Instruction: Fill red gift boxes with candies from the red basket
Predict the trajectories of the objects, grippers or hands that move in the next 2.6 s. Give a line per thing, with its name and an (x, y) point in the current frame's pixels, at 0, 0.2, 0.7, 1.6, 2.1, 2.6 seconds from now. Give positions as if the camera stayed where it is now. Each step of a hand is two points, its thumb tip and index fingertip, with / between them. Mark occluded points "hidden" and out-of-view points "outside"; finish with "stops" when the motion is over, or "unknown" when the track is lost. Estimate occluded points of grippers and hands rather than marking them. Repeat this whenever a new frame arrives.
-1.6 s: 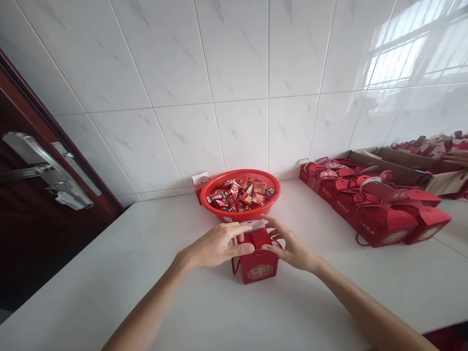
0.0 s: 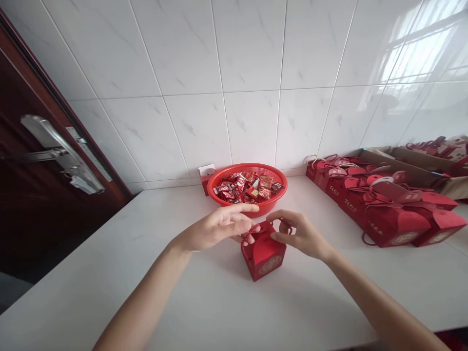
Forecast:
red gift box with cord handles: (264, 253) (270, 244) (259, 242) (286, 227) outside outside
left hand: (254, 223)/(260, 210) (254, 213)/(261, 191) (266, 234)/(264, 194) (263, 235)/(261, 218) (269, 245)/(272, 243) (267, 245)/(270, 248)
right hand: (271, 233)/(266, 223) (264, 210)/(259, 204) (262, 216)/(257, 212) (299, 191)/(299, 185) outside outside

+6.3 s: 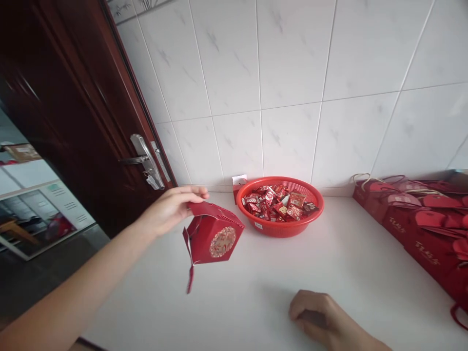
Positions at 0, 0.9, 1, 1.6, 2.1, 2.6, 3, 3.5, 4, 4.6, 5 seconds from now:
red gift box with cord handles: (214, 234) (287, 277) (287, 274) (291, 268) (288, 265) (283, 267) (285, 273) (289, 266) (286, 256) stops
bunch of red candy packets: hidden hidden hidden hidden hidden hidden hidden hidden hidden (285, 190) (294, 187)
left hand: (202, 198)/(204, 196) (280, 258)/(317, 243) (278, 257)/(314, 240) (269, 264)/(283, 265) (266, 271)/(279, 244) unknown
right hand: (300, 324)/(296, 328) (298, 283)/(291, 258) (294, 279)/(290, 251) (295, 273)/(293, 244) (295, 272)/(292, 248) (308, 272)/(301, 275) (303, 279)/(295, 279) (297, 267)/(308, 233) (301, 210)/(300, 205) (287, 188)/(287, 189) (292, 184)/(296, 190)

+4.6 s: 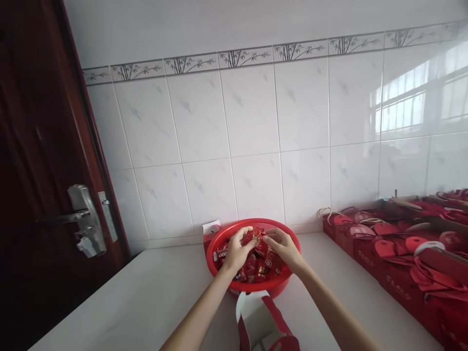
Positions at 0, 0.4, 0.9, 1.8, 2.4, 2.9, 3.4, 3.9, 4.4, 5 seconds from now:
bunch of red candy packets: (262, 237) (270, 233) (279, 228) (277, 230) (276, 234) (276, 234) (280, 233) (278, 230) (272, 229) (272, 233)
left hand: (256, 239)/(255, 228) (247, 224)/(249, 223) (256, 243)/(260, 232) (262, 221)/(263, 224) (266, 229)/(267, 226) (257, 226)/(256, 222) (262, 260)/(266, 249) (258, 237)/(257, 232) (254, 230)/(254, 224) (265, 238)/(262, 229)
right hand: (263, 236)/(264, 236) (267, 231)/(272, 235) (275, 231)/(282, 229) (272, 233)/(273, 230) (265, 238)/(272, 236) (266, 238)/(273, 240) (269, 231)/(272, 230) (271, 228)/(271, 231) (273, 226)/(273, 229) (271, 229)/(269, 231)

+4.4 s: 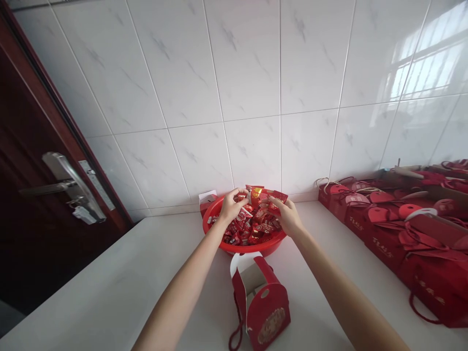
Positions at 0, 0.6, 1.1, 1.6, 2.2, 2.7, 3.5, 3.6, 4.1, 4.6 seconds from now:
red gift box with cord handles: (260, 302) (260, 302) (260, 302) (260, 302) (260, 302) (250, 328) (254, 320) (255, 318) (259, 307) (261, 309)
bunch of red candy packets: (266, 198) (266, 202) (264, 202) (266, 200) (258, 202) (221, 295) (239, 269) (236, 270) (267, 261) (264, 277)
left hand: (248, 199)/(248, 194) (259, 207)/(256, 198) (260, 201)/(260, 195) (253, 194)/(257, 201) (244, 246)/(247, 253) (241, 280)/(234, 290) (255, 316)/(253, 295) (260, 328)/(258, 297) (258, 338)/(250, 286) (255, 339)/(252, 277)
right hand: (268, 195)/(267, 198) (265, 198)/(263, 200) (263, 199)/(261, 200) (268, 195)/(265, 197) (263, 199)/(258, 201) (229, 281)/(227, 286) (245, 253)/(244, 256) (245, 252)/(245, 256) (260, 256)/(276, 253) (265, 278)/(264, 282)

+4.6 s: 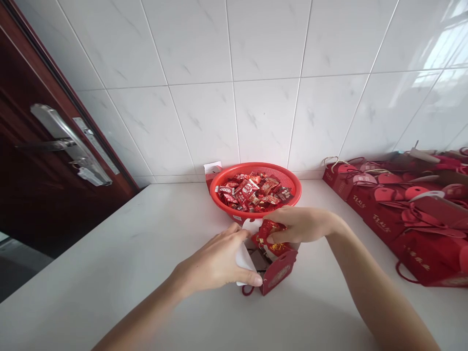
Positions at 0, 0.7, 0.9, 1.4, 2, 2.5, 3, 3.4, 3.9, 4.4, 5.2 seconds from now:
red gift box with cord handles: (271, 262) (270, 261) (269, 261) (269, 262) (259, 253) (255, 246) (261, 248) (264, 246) (262, 245) (263, 244) (273, 263)
bunch of red candy packets: (271, 239) (261, 236) (262, 237) (261, 251) (256, 258) (256, 258) hidden hidden hidden hidden hidden
right hand: (271, 240)/(270, 243) (260, 239)/(271, 242) (260, 237)/(272, 241) (261, 243)/(268, 247) (285, 240)/(276, 232) (279, 244)/(295, 247) (266, 234)/(274, 240) (271, 241)/(271, 244) (279, 225)/(276, 215) (289, 243)/(281, 238) (268, 251)/(276, 245)

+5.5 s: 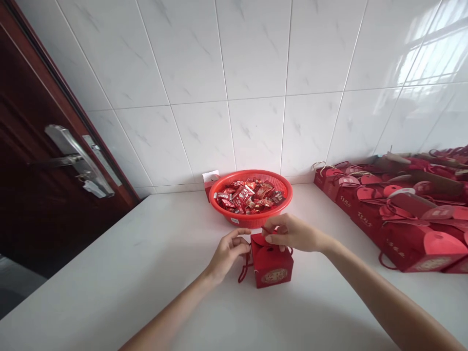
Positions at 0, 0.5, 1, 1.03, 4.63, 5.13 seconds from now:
red gift box with cord handles: (271, 262) (272, 249) (295, 252) (296, 252) hidden hidden
left hand: (250, 246)/(251, 234) (257, 213)/(267, 205) (298, 202)/(301, 190) (300, 205)/(301, 191) (228, 219)/(235, 221) (206, 182)/(208, 187)
right hand: (263, 241)/(270, 239) (272, 220)/(278, 222) (287, 219)/(297, 223) (290, 219)/(299, 223) unknown

